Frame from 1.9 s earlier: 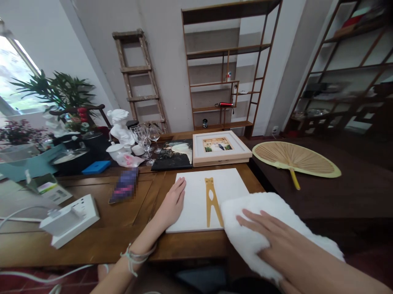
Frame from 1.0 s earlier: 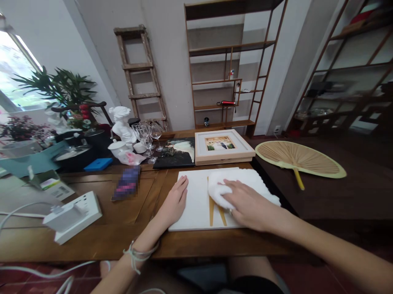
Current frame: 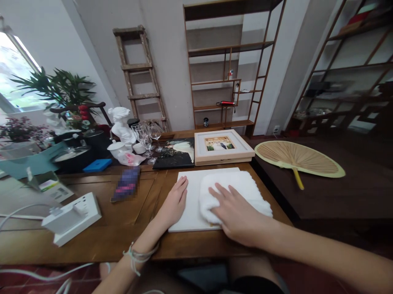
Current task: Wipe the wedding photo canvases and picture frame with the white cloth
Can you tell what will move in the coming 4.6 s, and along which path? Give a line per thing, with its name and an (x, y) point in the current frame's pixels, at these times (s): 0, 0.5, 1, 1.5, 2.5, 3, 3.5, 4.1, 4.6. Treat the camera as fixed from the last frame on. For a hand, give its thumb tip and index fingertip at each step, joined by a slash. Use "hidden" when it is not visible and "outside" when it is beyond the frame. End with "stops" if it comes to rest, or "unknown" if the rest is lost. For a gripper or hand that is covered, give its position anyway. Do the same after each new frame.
white cloth: (232, 196) (224, 195) (213, 190) (215, 197) (213, 182) (229, 175) (244, 168) (218, 174) (251, 178)
right hand: (222, 219)/(212, 213) (218, 215)/(208, 210) (202, 210)/(197, 205) (205, 218)/(199, 214) (206, 194)/(202, 194) unknown

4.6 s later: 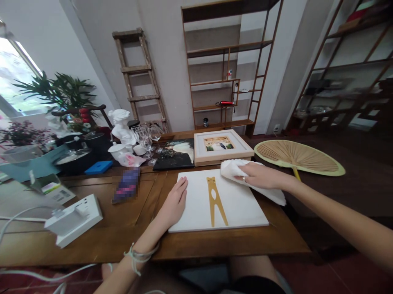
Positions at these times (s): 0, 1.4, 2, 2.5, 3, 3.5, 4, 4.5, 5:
white cloth: (249, 178) (239, 175) (254, 207) (235, 177) (249, 210) (223, 174) (234, 227) (222, 181) (230, 215)
right hand: (241, 177)/(240, 179) (239, 185)/(230, 185) (268, 230)/(249, 230) (234, 185)/(226, 188) (261, 234)/(247, 235) (217, 183)/(210, 184) (228, 270)/(223, 260) (210, 194)/(206, 194) (217, 250)/(213, 238)

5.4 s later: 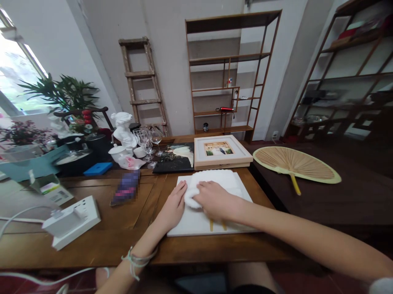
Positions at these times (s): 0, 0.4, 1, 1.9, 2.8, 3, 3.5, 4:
white cloth: (212, 189) (211, 205) (206, 183) (250, 182) (258, 222) (248, 203) (238, 182) (250, 210)
right hand: (204, 203)/(199, 203) (195, 227)/(196, 222) (193, 182)/(195, 184) (232, 178)/(236, 182) (270, 252)/(243, 252) (257, 223)/(240, 227) (241, 195)/(232, 196) (257, 221)/(247, 226)

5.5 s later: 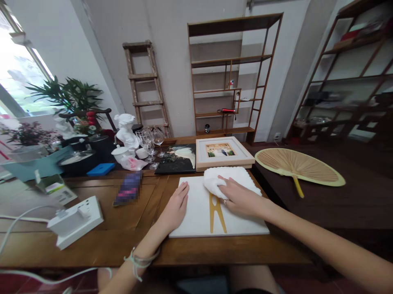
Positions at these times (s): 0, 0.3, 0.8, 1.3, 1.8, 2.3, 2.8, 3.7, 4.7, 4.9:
white cloth: (229, 184) (239, 211) (227, 188) (228, 203) (225, 194) (216, 204) (210, 191) (211, 188) (250, 183) (239, 182)
right hand: (228, 198)/(217, 195) (247, 235)/(230, 231) (226, 200)/(215, 200) (233, 224)/(216, 225) (222, 208)/(211, 211) (207, 226)/(199, 222) (204, 208)/(196, 207) (203, 193)/(198, 194) (241, 179)/(239, 181) (228, 179)/(226, 180)

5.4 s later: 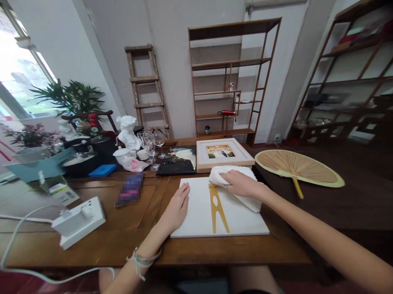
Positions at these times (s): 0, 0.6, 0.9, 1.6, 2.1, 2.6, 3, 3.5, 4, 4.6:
white cloth: (235, 184) (248, 198) (254, 212) (253, 209) (243, 190) (249, 195) (257, 216) (231, 185) (231, 209) (225, 195)
right hand: (229, 185)/(224, 185) (252, 222)/(237, 216) (265, 243)/(248, 239) (262, 236)/(246, 233) (241, 196)/(235, 199) (239, 199)/(240, 204) (256, 226)/(250, 230) (223, 200)/(214, 196) (232, 235)/(219, 231) (224, 215)/(213, 216)

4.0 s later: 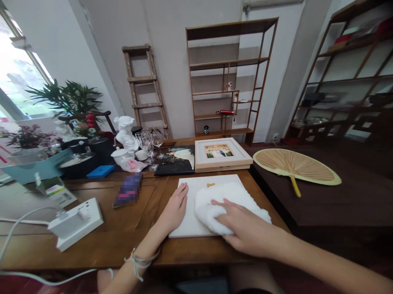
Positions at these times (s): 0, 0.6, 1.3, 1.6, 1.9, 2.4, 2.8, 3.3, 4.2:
white cloth: (229, 207) (222, 194) (208, 184) (210, 204) (216, 225) (203, 183) (197, 178) (250, 184) (259, 226)
right hand: (229, 234)/(216, 230) (222, 214)/(211, 215) (200, 198)/(195, 198) (200, 226)/(195, 221) (207, 257)/(202, 255) (190, 182)/(190, 181) (185, 176)/(184, 172) (239, 179)/(237, 181) (278, 252)/(252, 253)

